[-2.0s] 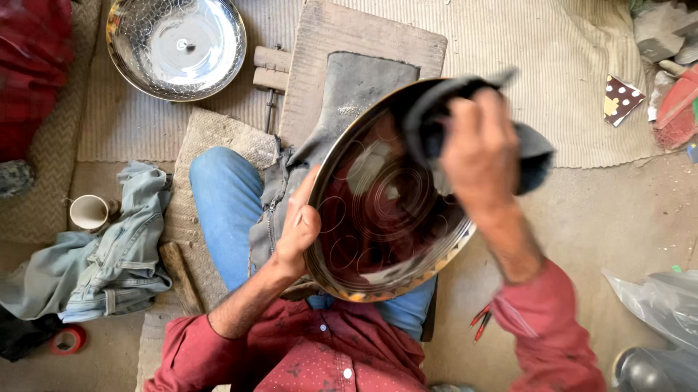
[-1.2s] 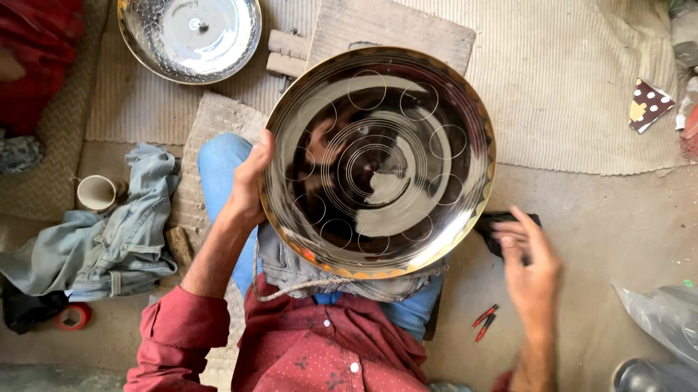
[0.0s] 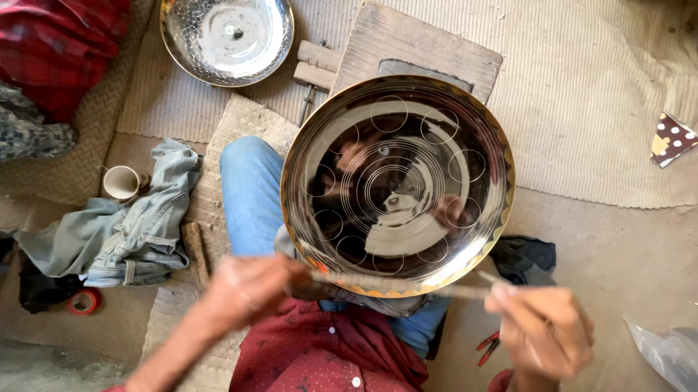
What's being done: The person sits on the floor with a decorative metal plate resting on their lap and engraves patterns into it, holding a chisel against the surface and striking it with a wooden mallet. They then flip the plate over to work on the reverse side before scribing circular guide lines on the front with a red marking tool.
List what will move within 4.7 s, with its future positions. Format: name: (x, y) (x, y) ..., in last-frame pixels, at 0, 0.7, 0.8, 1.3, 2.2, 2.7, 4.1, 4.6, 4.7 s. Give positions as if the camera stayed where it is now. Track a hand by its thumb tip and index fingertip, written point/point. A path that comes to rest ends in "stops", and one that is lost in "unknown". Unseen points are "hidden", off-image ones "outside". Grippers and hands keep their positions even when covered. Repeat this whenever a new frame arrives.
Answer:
short piece of rope: (398, 285) (421, 130) (423, 138) (422, 146) (458, 116) (333, 74) stops
red scribing tool with dark handle: hidden (296, 83) (310, 83) (329, 92) (316, 44) (428, 261) (434, 275) stops
left hand: (306, 271)/(308, 273) (318, 80)/(312, 81) (332, 82)/(324, 87) (345, 91)/(338, 81) (336, 39)/(319, 52) (413, 262)/(423, 242) (281, 177)/(277, 165) stops
right hand: (499, 293)/(500, 292) (521, 175)/(515, 175) (503, 182)/(499, 181) (492, 227)/(492, 221) (559, 134)/(569, 131) (403, 268)/(417, 236) (413, 252)/(412, 252) stops

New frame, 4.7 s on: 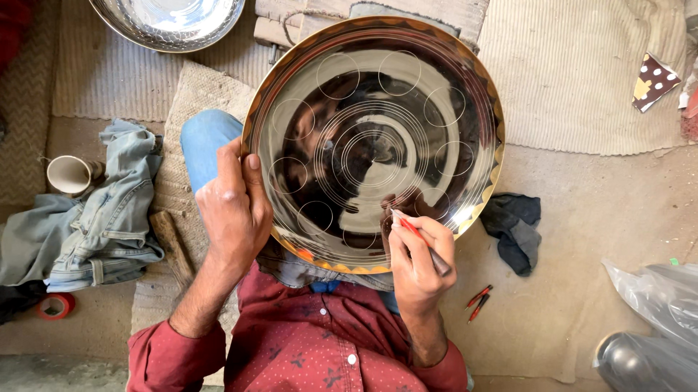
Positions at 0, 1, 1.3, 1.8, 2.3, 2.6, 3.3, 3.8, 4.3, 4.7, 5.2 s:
red scribing tool with dark handle: (422, 243) (421, 244) (421, 248) (424, 255) (427, 262) (426, 261) (425, 263) (424, 273) (444, 246) (435, 238) (433, 238)
left hand: (250, 155)/(246, 142) (251, 155)/(249, 141) (250, 155)/(248, 140) (251, 155)/(249, 139) (251, 156)/(247, 139) (250, 156)/(247, 139) (251, 155)/(248, 138) (251, 154)/(249, 140) (264, 110)/(257, 83) (277, 94)/(272, 68) (273, 94)/(270, 72)
right hand: (398, 226)/(400, 224) (395, 228)/(396, 232) (392, 230)/(396, 235) (392, 243)/(398, 246) (395, 252)/(398, 247) (394, 250)/(397, 245) (393, 253)/(396, 249) (390, 269)/(396, 264) (410, 231)/(415, 235) (410, 220)/(411, 221) (407, 220)/(409, 221)

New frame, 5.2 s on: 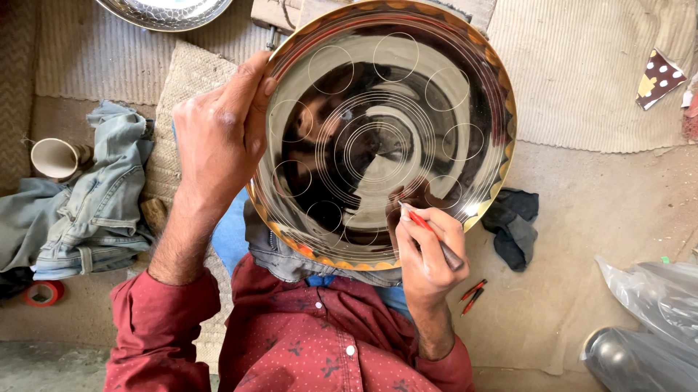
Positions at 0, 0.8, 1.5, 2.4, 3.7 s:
red scribing tool with dark handle: (432, 234) (425, 254) (427, 258) (453, 246) (436, 235)
left hand: (270, 81)/(268, 57) (269, 82)/(266, 57) (267, 83)/(263, 60) (296, 53)/(299, 20) (256, 98)/(254, 77)
right hand: (406, 215)/(409, 217) (393, 241)/(399, 241) (393, 248)/(399, 244) (414, 231)/(422, 233) (407, 218)/(412, 223)

